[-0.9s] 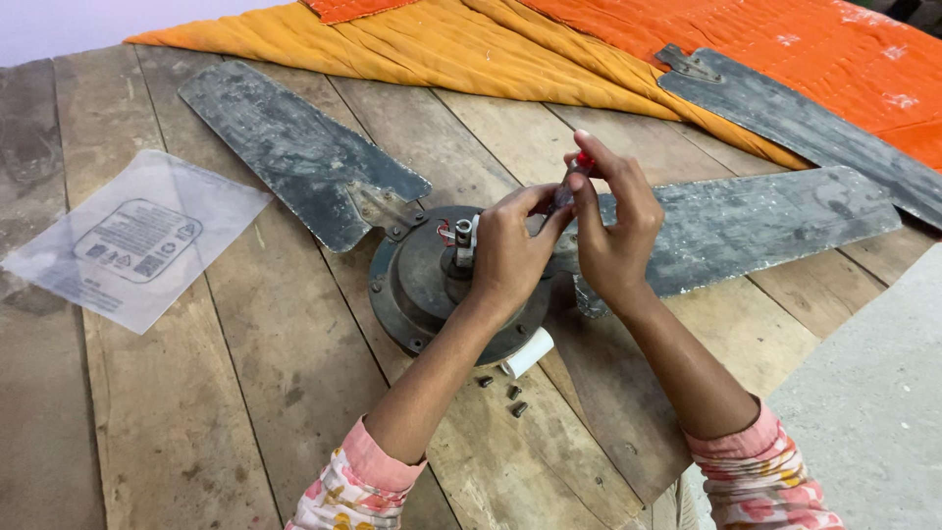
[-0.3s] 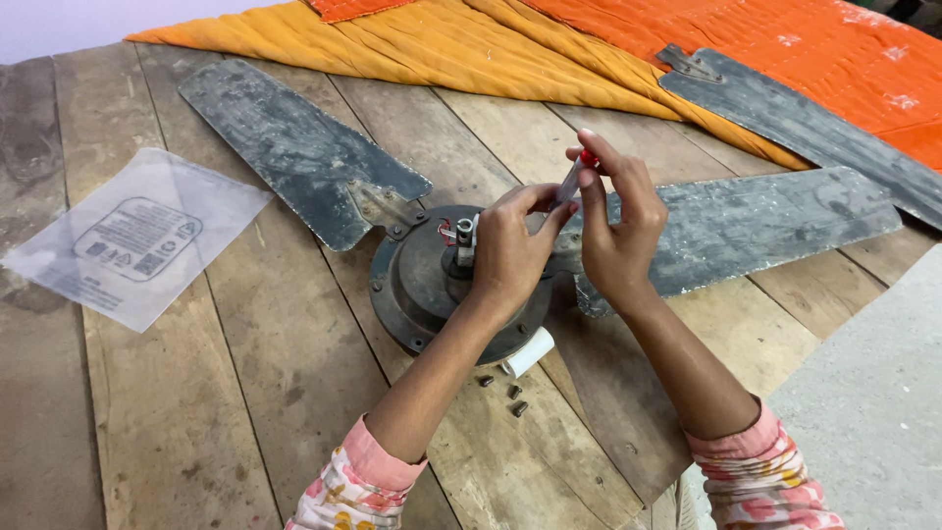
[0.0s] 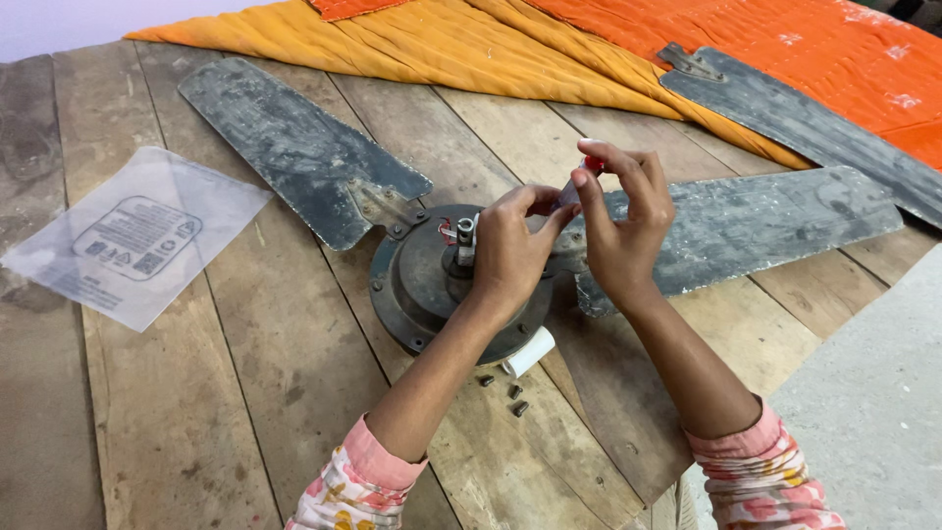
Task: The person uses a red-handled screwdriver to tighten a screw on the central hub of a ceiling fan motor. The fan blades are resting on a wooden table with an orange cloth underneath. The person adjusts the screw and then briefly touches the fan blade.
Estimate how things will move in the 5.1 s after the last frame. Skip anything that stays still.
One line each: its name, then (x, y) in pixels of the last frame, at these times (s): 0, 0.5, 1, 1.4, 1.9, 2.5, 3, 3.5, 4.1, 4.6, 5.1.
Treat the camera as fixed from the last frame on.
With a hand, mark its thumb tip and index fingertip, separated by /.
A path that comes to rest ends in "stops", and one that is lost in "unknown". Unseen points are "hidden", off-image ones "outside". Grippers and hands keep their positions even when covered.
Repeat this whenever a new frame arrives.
red-capped screwdriver: (574, 185) (576, 179) (576, 180) (575, 177) (574, 185) (554, 164) (554, 160) (586, 192) (524, 396) (517, 420) (528, 435)
left hand: (574, 205)/(562, 197) (571, 204)/(562, 198) (572, 205)/(562, 197) (574, 207)/(561, 196) (576, 207)/(555, 199) (556, 195)/(552, 184) (555, 193)/(549, 182) (574, 229)/(564, 211) (497, 417)/(492, 400) (490, 434)/(488, 406) (510, 403)/(529, 374)
right hand: (577, 168)/(587, 141) (578, 173)/(588, 136) (576, 174)/(587, 134) (591, 168)/(593, 127) (577, 172)/(585, 139) (568, 180)/(575, 149) (554, 234)/(549, 216) (547, 240)/(543, 232) (563, 384)/(544, 366) (538, 405)/(522, 394) (588, 360)/(572, 316)

